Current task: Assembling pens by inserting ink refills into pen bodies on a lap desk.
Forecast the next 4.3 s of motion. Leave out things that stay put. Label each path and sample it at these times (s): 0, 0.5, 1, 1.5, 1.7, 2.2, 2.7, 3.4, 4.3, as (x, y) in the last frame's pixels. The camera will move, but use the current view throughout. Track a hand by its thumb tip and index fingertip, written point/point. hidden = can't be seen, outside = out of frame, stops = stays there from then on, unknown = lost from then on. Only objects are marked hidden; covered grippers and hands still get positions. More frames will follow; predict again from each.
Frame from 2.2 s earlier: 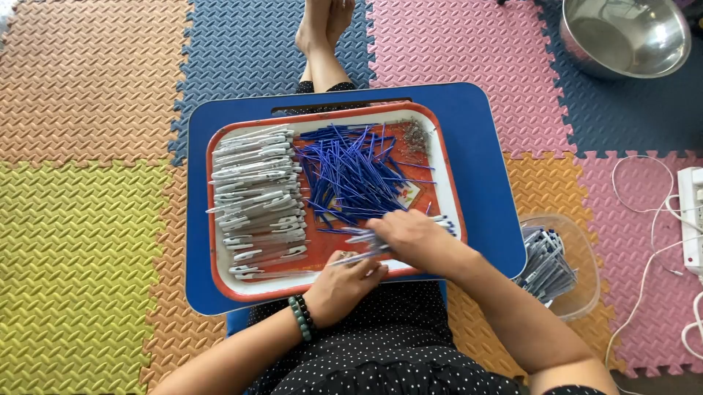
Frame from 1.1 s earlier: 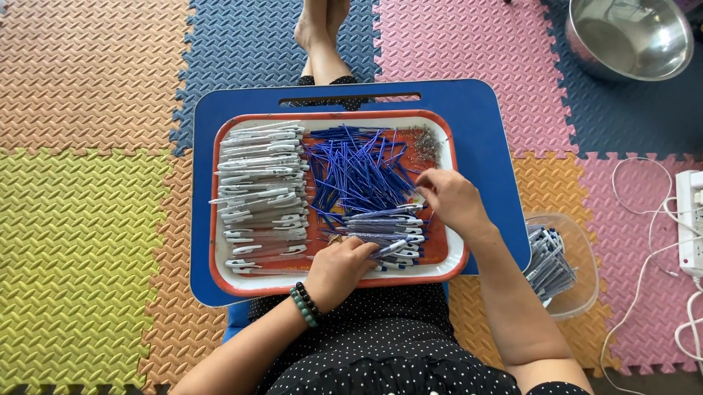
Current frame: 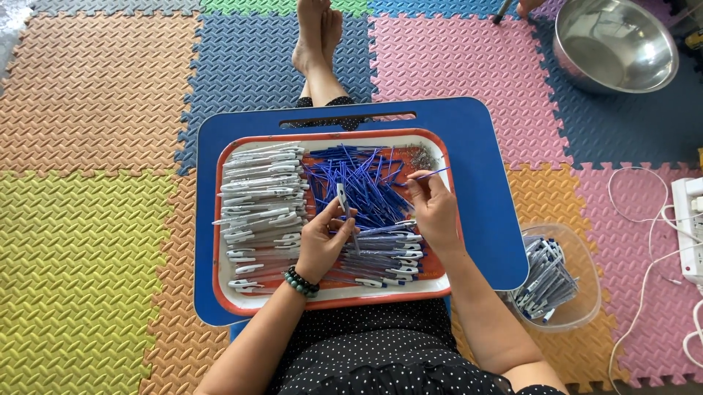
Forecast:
clear pen body with white clip: (348, 216) (355, 222) (356, 224) (355, 223) (355, 224) (356, 225) (364, 243) (363, 259) (364, 267)
blue ink refill: (426, 176) (391, 210) (390, 214) (387, 188) hidden hidden hidden hidden hidden
blue ink refill: hidden hidden hidden hidden hidden hidden (406, 204) (402, 190) (386, 199)
left hand: (351, 220)/(342, 193) (355, 227)/(349, 198) (358, 228)/(352, 199) (356, 227)/(350, 199) (356, 228)/(351, 200) (357, 228)/(352, 201) (365, 247)/(364, 217) (366, 263)/(370, 213) (365, 275)/(384, 227)
right hand: (409, 181)/(407, 181) (360, 212)/(367, 210) (356, 215)/(365, 213) (376, 202)/(395, 162) (378, 197)/(386, 164) (442, 218)/(454, 196) (403, 204)/(396, 204) (439, 152)/(428, 155) (395, 171)/(385, 176)

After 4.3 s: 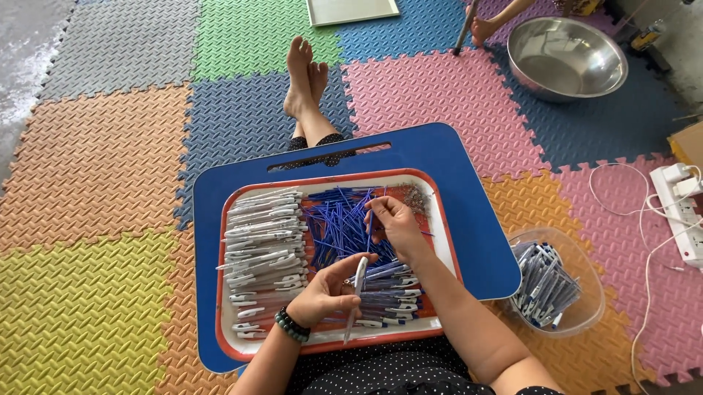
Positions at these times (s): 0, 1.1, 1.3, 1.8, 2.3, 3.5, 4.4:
clear pen body with white clip: (356, 296) (353, 289) (347, 284) (328, 279) (335, 282) hidden hidden
blue ink refill: (370, 228) (384, 230) (372, 251) (368, 268) (393, 236) (446, 220) (432, 205)
left hand: (357, 304)/(372, 255) (354, 290)/(360, 243) (348, 279)/(358, 251) (333, 261)/(341, 260) (340, 269)/(349, 243) (214, 253)/(212, 236) (240, 267)/(206, 242)
right hand: (374, 201)/(366, 207) (384, 216)/(373, 227) (374, 230)/(365, 242) (359, 245)/(348, 252) (378, 227)/(375, 225) (443, 217)/(445, 212) (434, 215)/(439, 203)

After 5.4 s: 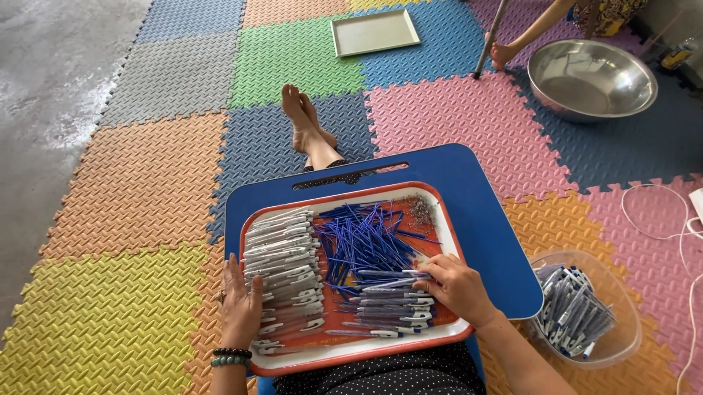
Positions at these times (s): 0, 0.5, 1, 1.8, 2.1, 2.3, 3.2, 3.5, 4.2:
blue ink refill: (428, 263) (449, 262) (430, 261) (400, 258) (379, 260) (382, 258) (390, 247) (391, 245) (396, 245)
clear pen body with white clip: (395, 278) (403, 259) (376, 286) (368, 277) (357, 276) (358, 276) (370, 287) (372, 288) (366, 284)
left hand: (258, 277)/(232, 257) (258, 276)/(225, 257) (369, 298)/(373, 277) (375, 288)/(371, 271) (365, 280)/(360, 264) (366, 283)/(363, 266) (375, 292)/(364, 259) (372, 293)/(366, 259) (367, 291)/(358, 257)
right hand: (415, 285)/(420, 271) (430, 268)/(433, 259) (376, 298)/(376, 270) (389, 244)/(375, 257) (367, 274)/(370, 267) (368, 274)/(369, 271) (371, 270)/(372, 266) (371, 269)/(372, 265) (372, 264)/(371, 258)

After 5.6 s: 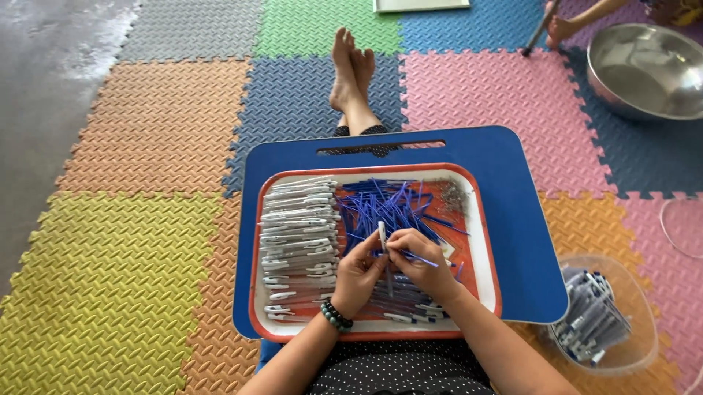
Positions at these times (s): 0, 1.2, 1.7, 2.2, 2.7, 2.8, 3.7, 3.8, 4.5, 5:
blue ink refill: (415, 257) (403, 242) (405, 241) (405, 242) (404, 240) (404, 240) (406, 239) stops
clear pen body with white clip: (386, 252) (392, 266) (391, 264) (392, 266) (393, 264) stops
left hand: (384, 257)/(375, 227) (395, 275)/(398, 247) (392, 274)/(395, 246) (393, 275)/(397, 248) (395, 273)/(397, 247) (395, 273)/(397, 246) (397, 272)/(400, 248) (396, 271)/(399, 244) (398, 270)/(402, 250) (399, 274)/(399, 254)
right hand: (383, 251)/(386, 249) (405, 233)/(399, 240) (406, 233)/(407, 241) (407, 235)/(403, 241) (406, 233)/(409, 243) (406, 234)/(409, 243) (406, 232)/(409, 243) stops

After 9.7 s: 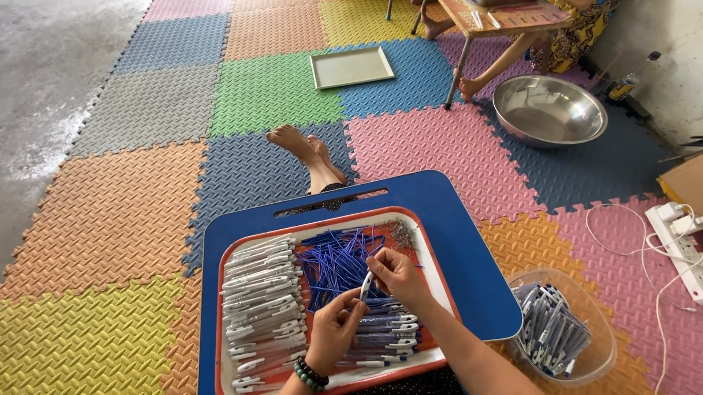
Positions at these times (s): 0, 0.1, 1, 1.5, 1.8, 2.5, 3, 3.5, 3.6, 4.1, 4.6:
blue ink refill: (371, 271) (373, 270) (386, 262) (412, 252) (404, 242) (382, 241) (360, 252) (352, 246) (394, 253) (355, 274) (417, 223)
clear pen body with white clip: (362, 297) (363, 296) (373, 289) (396, 279) (384, 277) (343, 309) (343, 305) (325, 305) (329, 298) (342, 294) (277, 294)
left hand: (364, 310)/(363, 289) (364, 309)/(365, 290) (374, 301)/(378, 288) (390, 291)/(402, 275) (383, 291)/(389, 275) (343, 319)/(347, 293) (347, 309)/(347, 294) (327, 304)/(327, 291) (333, 300)/(332, 285) (347, 300)/(340, 283) (278, 306)/(278, 290)
right hand: (369, 263)/(373, 271) (370, 262)/(377, 271) (385, 252)/(394, 266) (416, 239)/(415, 252) (418, 215)/(417, 224) (407, 187)/(406, 206) (361, 222)/(366, 238) (347, 248)/(353, 249) (343, 252)/(345, 248) (348, 289)/(347, 283) (406, 231)/(409, 231)

